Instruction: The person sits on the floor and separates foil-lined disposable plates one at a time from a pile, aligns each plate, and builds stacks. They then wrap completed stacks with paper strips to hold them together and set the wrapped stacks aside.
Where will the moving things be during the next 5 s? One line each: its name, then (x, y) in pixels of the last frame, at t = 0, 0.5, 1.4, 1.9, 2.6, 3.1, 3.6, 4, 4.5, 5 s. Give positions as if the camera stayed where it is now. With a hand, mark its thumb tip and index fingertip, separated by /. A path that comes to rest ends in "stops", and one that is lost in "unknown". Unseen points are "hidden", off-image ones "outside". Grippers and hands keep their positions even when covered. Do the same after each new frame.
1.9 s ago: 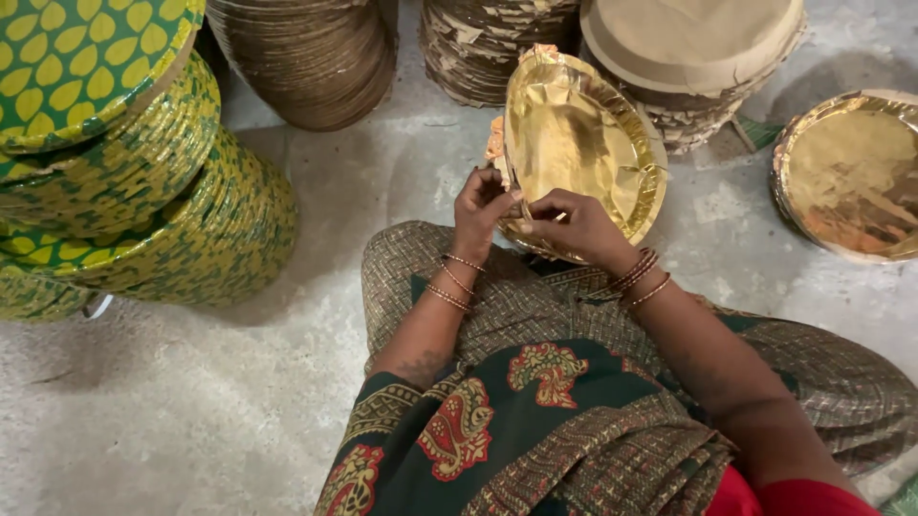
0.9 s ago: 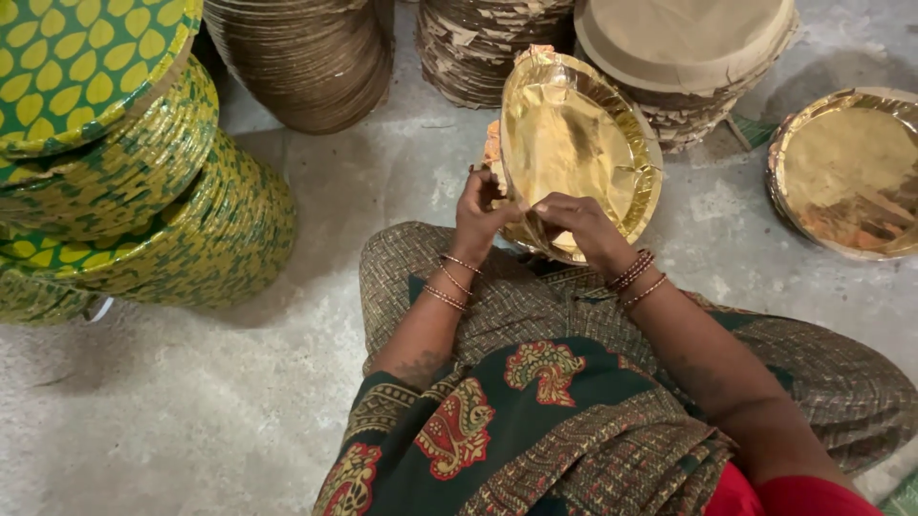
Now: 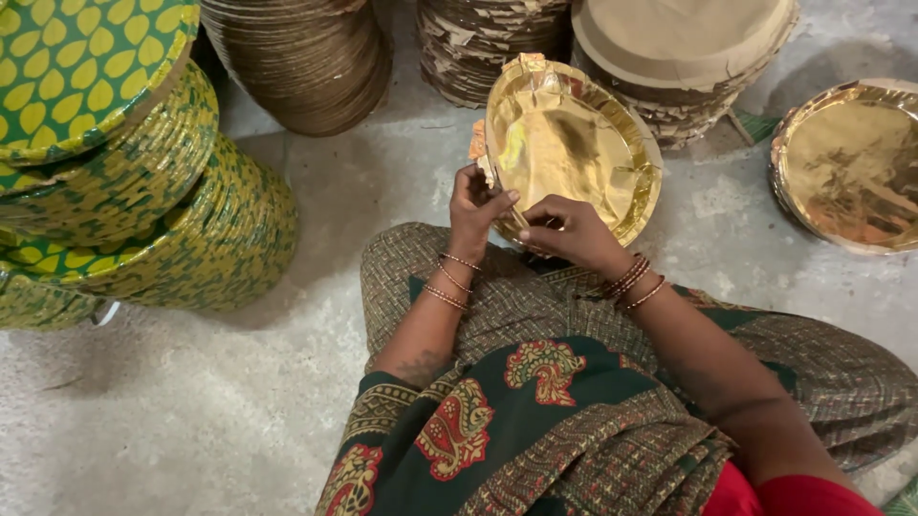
left hand: (513, 195)/(490, 170) (521, 209)/(496, 164) (521, 214)/(496, 158) stops
right hand: (526, 235)/(526, 227) (536, 224)/(526, 219) (533, 224)/(529, 223) (534, 223)/(531, 225) (534, 219)/(529, 224) (535, 215)/(531, 219) (535, 221)/(532, 220) (536, 220)/(533, 217) (530, 217)/(533, 219) (532, 214)/(530, 218)

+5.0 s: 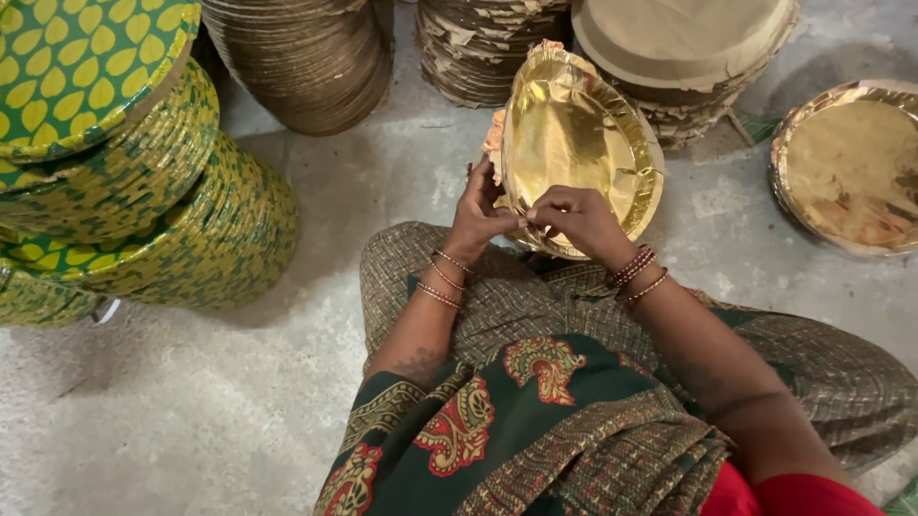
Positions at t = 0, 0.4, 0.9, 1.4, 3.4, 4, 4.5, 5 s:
paper plate with silver stripe: (578, 152) (580, 155) (576, 154) (573, 164) (527, 142) (476, 110) (507, 114) (550, 158)
gold foil plate liner: (581, 152) (583, 155) (582, 154) (581, 165) hidden (862, 328) stops
stack of gold foil plates: hidden hidden hidden hidden (581, 213) (564, 177) (577, 217) (569, 284)
left hand: (522, 219)/(495, 153) (524, 221)/(496, 153) (513, 214)/(492, 153) (509, 205)/(493, 167) (452, 183)/(432, 153) (423, 178)/(416, 165) (438, 176)/(431, 152) (464, 185)/(452, 160)

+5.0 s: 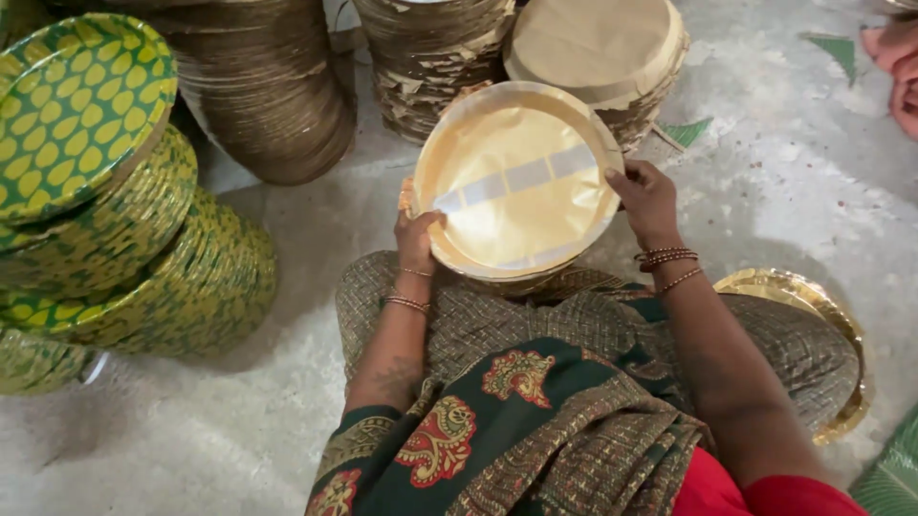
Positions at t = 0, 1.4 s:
right hand: (611, 172)/(612, 165) (564, 218)/(579, 178)

